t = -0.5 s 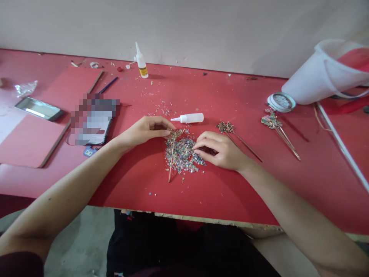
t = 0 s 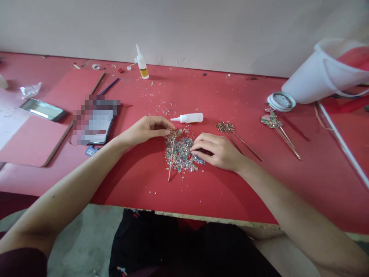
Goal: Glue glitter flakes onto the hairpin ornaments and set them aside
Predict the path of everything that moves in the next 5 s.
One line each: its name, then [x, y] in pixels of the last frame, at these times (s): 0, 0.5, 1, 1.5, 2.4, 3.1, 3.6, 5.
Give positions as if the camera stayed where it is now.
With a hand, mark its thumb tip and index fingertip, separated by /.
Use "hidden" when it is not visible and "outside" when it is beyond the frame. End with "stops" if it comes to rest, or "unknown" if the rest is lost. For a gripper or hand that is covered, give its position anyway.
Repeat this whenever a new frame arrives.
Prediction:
gold hairpin with ornate head: [173, 146] [173, 146] [172, 146] [173, 146] [177, 153] [180, 156] stops
left hand: [172, 133]/[175, 130] [172, 133]/[174, 130] [172, 133]/[175, 130] [172, 133]/[175, 131] [179, 139]/[180, 137] [182, 143]/[183, 141] stops
right hand: [195, 152]/[192, 153] [196, 151]/[193, 152] [196, 152]/[194, 153] [195, 151]/[192, 151] [195, 145]/[195, 145] [195, 147]/[192, 147] stops

